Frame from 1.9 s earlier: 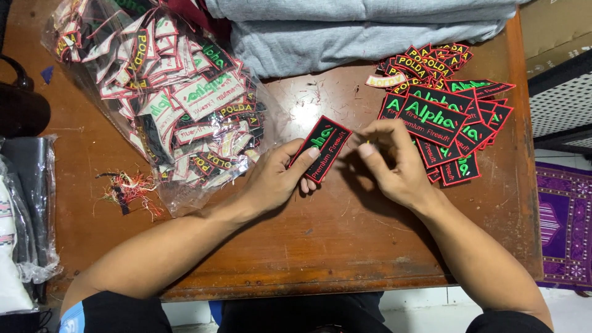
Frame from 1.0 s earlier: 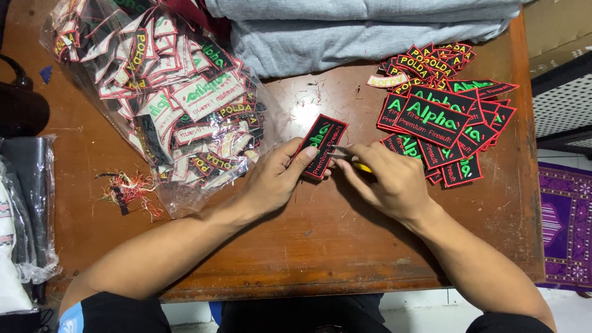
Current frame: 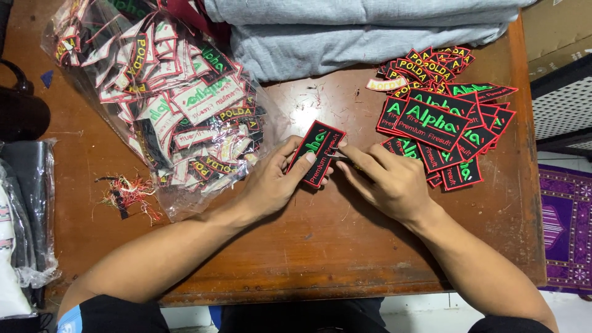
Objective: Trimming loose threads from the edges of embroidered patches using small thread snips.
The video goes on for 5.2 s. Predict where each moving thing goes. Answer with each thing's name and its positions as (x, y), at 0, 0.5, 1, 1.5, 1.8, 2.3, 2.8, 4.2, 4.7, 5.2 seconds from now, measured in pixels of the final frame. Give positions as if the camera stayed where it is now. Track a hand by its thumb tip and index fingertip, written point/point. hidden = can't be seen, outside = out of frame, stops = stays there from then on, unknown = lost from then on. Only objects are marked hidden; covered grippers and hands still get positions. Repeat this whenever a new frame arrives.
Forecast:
yellow-handled thread snips: (354, 164) (352, 165) (352, 166) (352, 167) (352, 167) (351, 168) (351, 170) (360, 186) (365, 172) (353, 170)
left hand: (312, 153)/(321, 151) (312, 156)/(323, 154) (311, 156)/(321, 152) (313, 152)/(323, 155) (314, 154)/(324, 156) (314, 155)/(322, 157) (312, 157)/(320, 159) (319, 162)/(326, 165) (311, 157)/(317, 155) (313, 158)/(316, 155)
right hand: (345, 162)/(341, 149) (349, 164)/(338, 150) (349, 167)/(341, 161) (350, 166)/(342, 158) (349, 166)/(338, 157) (348, 167)/(338, 158) (348, 168)/(338, 161) (338, 178)/(331, 161) (348, 175)/(350, 151) (345, 169)/(340, 158)

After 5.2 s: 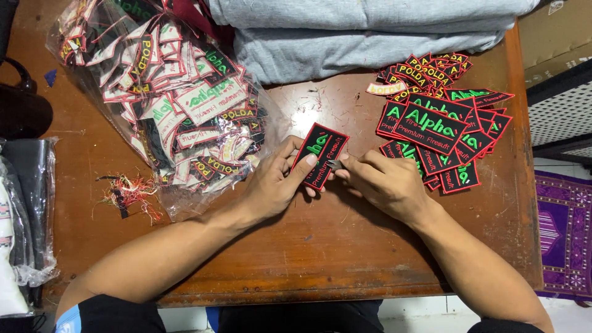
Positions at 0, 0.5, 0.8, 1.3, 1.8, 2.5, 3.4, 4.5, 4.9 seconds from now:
yellow-handled thread snips: (353, 172) (353, 172) (353, 171) (352, 171) (355, 168) (354, 168) (348, 192) (340, 212) (378, 181)
right hand: (345, 171)/(340, 160) (345, 170)/(342, 164) (346, 170)/(342, 161) (347, 172)/(341, 162) (347, 167)/(344, 158) (347, 165)/(343, 159) (335, 196)/(330, 164) (330, 204)/(314, 181) (357, 170)/(365, 176)

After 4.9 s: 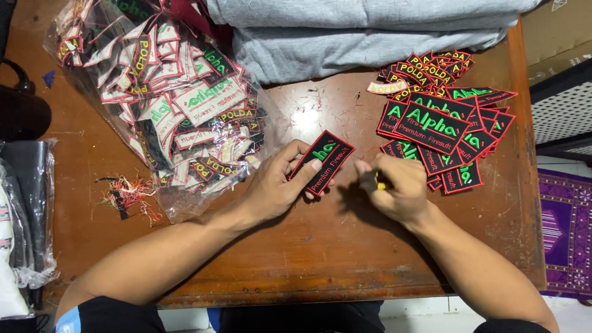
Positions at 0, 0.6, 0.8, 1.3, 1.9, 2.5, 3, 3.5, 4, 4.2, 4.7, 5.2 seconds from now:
black Alpha embroidered patch with red border: (321, 162) (322, 170) (321, 165) (317, 160) (311, 154) stops
yellow-handled thread snips: (379, 182) (374, 163) (377, 159) (374, 162) (357, 173) (352, 174) (351, 173) (347, 170) stops
left hand: (322, 166)/(327, 161) (329, 173)/(332, 172) (321, 165)/(321, 159) (326, 172)/(325, 167) (321, 160)/(323, 163) (318, 159)/(322, 161) (320, 160)/(324, 160) (320, 160)/(322, 163) stops
right hand: (358, 171)/(366, 176) (350, 163)/(349, 163) (356, 158)/(354, 167) (351, 158)/(346, 161) (342, 174)/(343, 154) (343, 172)/(334, 155) (345, 172)/(337, 156) (345, 169)/(338, 152) (342, 170)/(335, 160) stops

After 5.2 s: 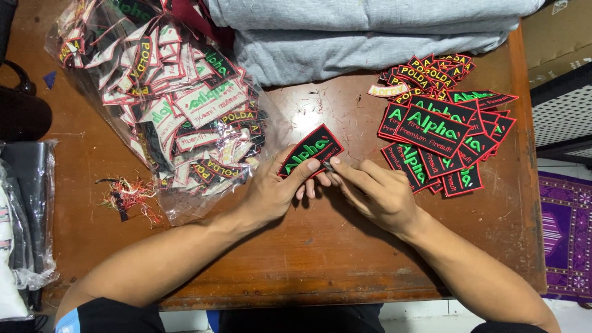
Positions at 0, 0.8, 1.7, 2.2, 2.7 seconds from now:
yellow-handled thread snips: (346, 178) (345, 178) (361, 167) (358, 168) (354, 168)
right hand: (339, 174)/(332, 162) (340, 175)/(331, 164) (347, 164)/(351, 148) (345, 165)/(345, 148) (345, 166)/(340, 153)

